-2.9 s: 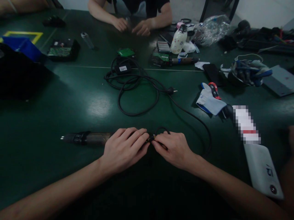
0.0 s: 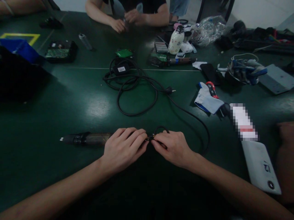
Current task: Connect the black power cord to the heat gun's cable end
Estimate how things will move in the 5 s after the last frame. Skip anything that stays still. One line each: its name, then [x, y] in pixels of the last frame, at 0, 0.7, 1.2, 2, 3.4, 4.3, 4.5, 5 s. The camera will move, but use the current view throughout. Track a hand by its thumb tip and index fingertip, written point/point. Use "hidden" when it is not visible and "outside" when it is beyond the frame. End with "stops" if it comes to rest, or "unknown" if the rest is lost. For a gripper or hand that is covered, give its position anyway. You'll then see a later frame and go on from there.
left hand: [145, 141]/[147, 136] [146, 141]/[147, 136] [146, 142]/[148, 135] [145, 140]/[147, 135] [157, 200]/[170, 184] unknown

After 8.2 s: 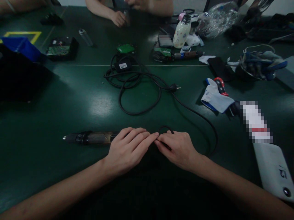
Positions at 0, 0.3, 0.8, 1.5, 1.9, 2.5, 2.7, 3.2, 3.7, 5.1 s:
right hand: [157, 141]/[160, 144] [157, 141]/[160, 144] [157, 141]/[159, 144] [157, 141]/[159, 143] [157, 141]/[160, 143] [157, 141]/[159, 143] [157, 141]/[159, 143] [157, 142]/[159, 143] [159, 143]/[159, 140] [159, 141]/[158, 139]

